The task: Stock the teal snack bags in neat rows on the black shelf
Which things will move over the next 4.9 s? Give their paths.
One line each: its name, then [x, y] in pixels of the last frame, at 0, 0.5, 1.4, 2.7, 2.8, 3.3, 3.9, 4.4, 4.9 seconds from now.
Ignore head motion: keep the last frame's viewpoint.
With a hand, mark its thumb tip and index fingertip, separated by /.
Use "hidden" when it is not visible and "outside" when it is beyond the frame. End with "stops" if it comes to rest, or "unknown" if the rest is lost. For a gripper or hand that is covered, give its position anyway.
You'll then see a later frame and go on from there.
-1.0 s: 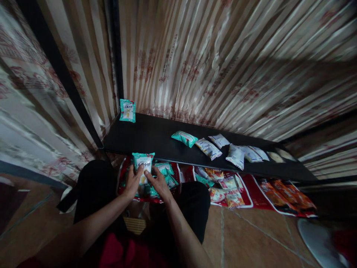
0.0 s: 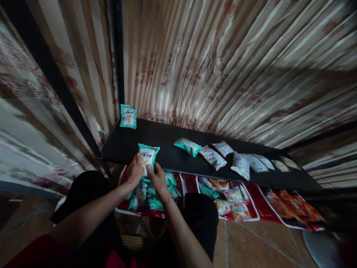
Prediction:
teal snack bag: [128, 116] [128, 116] [128, 116] [128, 116] [128, 116] [128, 116] [128, 116] [128, 116] [138, 109]
teal snack bag: [147, 159] [146, 153] [144, 146] [133, 123] [133, 122] [131, 118] [131, 116] stops
left hand: [138, 155]/[142, 158] [137, 150]/[141, 153] [137, 145]/[138, 142] [129, 127]/[126, 121] [129, 127]/[126, 120] [125, 125]/[123, 121] stops
right hand: [148, 165]/[148, 161] [147, 158]/[148, 155] [145, 151]/[145, 149] [132, 128]/[133, 125] [132, 127]/[133, 125] [131, 122]/[133, 121] [132, 121]/[134, 118] [131, 120]/[133, 117] [138, 119]/[140, 119]

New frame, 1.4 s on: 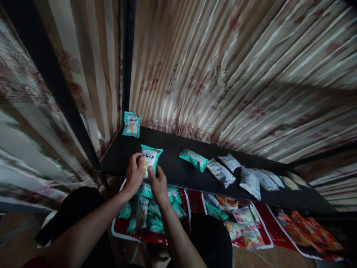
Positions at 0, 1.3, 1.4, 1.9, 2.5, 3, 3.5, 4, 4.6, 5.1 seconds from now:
teal snack bag: [132, 124] [132, 124] [132, 124] [132, 124] [132, 124] [132, 124] [142, 117] [153, 132] [154, 130] [154, 130]
teal snack bag: [150, 160] [135, 122] [135, 121] [133, 115] [132, 112] [131, 111] [130, 112] [129, 110] [131, 107] [135, 107]
left hand: [141, 158]/[141, 155] [133, 137]/[130, 130] [132, 137]/[129, 129] [128, 134]/[125, 129] [131, 133]/[128, 128] [130, 133]/[126, 127] [130, 132]/[126, 127] [129, 128]/[125, 125] [127, 129]/[127, 124] [130, 131]/[128, 124]
right hand: [150, 167]/[150, 163] [136, 138]/[137, 135] [136, 137]/[137, 134] [135, 131]/[136, 130] [136, 130]/[138, 127] [135, 129]/[136, 126] [142, 128]/[143, 127] [158, 138]/[158, 137] [138, 124]/[139, 120] [140, 122]/[141, 121]

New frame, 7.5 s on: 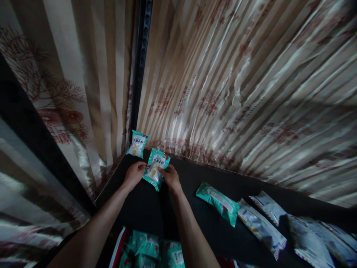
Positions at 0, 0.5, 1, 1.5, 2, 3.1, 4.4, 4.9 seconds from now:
teal snack bag: [156, 168] [140, 154] [133, 148] [133, 148] [134, 148] [134, 151] [132, 156] [132, 156]
teal snack bag: [146, 243] [146, 243] [146, 243] [146, 243] [146, 243] [146, 243] [136, 247] [140, 245]
left hand: [143, 166]/[146, 165] [133, 164]/[132, 156] [134, 166]/[135, 158] [134, 165]/[135, 158] [135, 165]/[135, 158] [135, 169]/[136, 162] [132, 264]/[131, 247] [140, 250]/[136, 251]
right hand: [159, 167]/[162, 166] [142, 159]/[146, 156] [138, 155]/[141, 151] [138, 160]/[141, 155] [138, 164]/[140, 158] [143, 171]/[146, 163] [149, 262]/[144, 242] outside/[142, 248]

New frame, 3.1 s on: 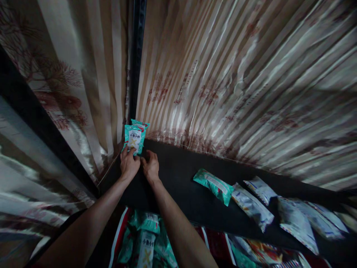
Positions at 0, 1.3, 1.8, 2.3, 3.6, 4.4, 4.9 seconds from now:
teal snack bag: [148, 222] [138, 228] [142, 227] [136, 232] [141, 259] [150, 267] outside
left hand: [135, 157]/[136, 150] [135, 237]/[134, 224] [142, 226]/[138, 227] [133, 234]/[132, 233] [146, 259]/[135, 262] [148, 265]/[140, 255] [147, 259]/[137, 245]
right hand: [143, 159]/[146, 151] [150, 235]/[145, 220] [150, 242]/[144, 224] [151, 241]/[143, 229] outside/[150, 246] outside/[157, 249] outside/[155, 256]

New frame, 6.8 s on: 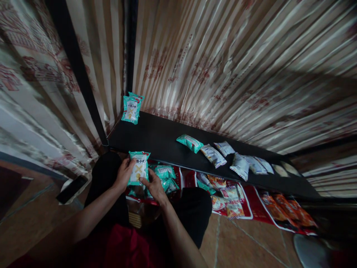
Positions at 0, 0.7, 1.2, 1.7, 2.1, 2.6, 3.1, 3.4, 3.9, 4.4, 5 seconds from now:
teal snack bag: [138, 168] [137, 159] [137, 148] [136, 137] [135, 128] [133, 120] [130, 117] stops
left hand: [136, 158]/[135, 159] [134, 157]/[133, 156] [133, 146]/[131, 144] [130, 135]/[128, 134] [129, 129]/[127, 127] [128, 127]/[127, 122] [128, 127]/[127, 119] stops
right hand: [140, 178]/[142, 168] [141, 166]/[139, 161] [139, 152]/[138, 153] [137, 141]/[137, 143] [135, 133]/[135, 134] [134, 124]/[135, 125] [133, 120]/[133, 121] [132, 119]/[133, 118] [132, 120]/[136, 119] stops

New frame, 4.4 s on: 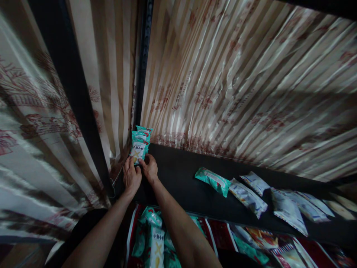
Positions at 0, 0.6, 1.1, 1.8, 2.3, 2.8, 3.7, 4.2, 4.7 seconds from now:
teal snack bag: [195, 232] [195, 232] [195, 232] [195, 232] [187, 237] [186, 235] [178, 245] [173, 250] [169, 256]
left hand: [137, 166]/[134, 156] [137, 167]/[133, 156] [141, 177]/[140, 168] [161, 225]/[168, 210] [175, 243]/[174, 227] [180, 236]/[175, 234] [167, 232]/[160, 228] [161, 234]/[156, 232] [161, 235]/[155, 232]
right hand: [140, 160]/[144, 155] [141, 162]/[145, 157] [146, 172]/[149, 168] [167, 211]/[163, 204] [202, 232]/[201, 223] [198, 233]/[197, 230] unknown

